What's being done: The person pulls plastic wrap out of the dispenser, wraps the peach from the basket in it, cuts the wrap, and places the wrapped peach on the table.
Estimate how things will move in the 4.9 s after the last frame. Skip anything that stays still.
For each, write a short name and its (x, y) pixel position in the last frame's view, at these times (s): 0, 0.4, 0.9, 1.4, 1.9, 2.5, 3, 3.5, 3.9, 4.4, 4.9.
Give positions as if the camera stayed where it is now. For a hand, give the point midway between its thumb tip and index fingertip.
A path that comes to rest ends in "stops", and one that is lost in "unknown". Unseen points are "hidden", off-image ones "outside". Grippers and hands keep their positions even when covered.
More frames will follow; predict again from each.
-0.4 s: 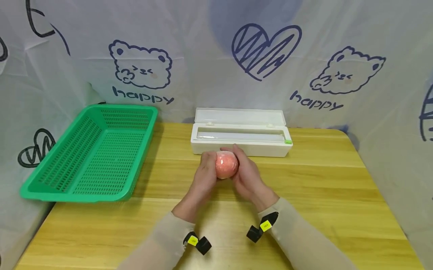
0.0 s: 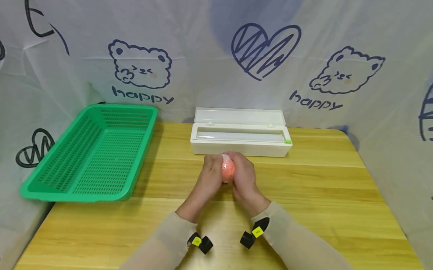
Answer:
left hand: (220, 156) (218, 154) (217, 154) (219, 152) (216, 154) (225, 164) (231, 160) (227, 156) (224, 153) stops
right hand: (224, 153) (222, 152) (223, 151) (221, 152) (220, 162) (224, 165) (233, 149) (232, 151) (230, 151) (226, 150) (222, 154)

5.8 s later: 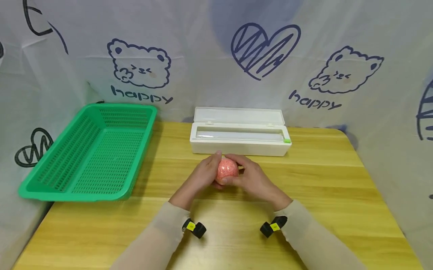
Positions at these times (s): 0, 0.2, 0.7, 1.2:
left hand: (222, 155) (222, 155) (222, 165) (227, 170)
right hand: (223, 165) (227, 166) (226, 172) (224, 175)

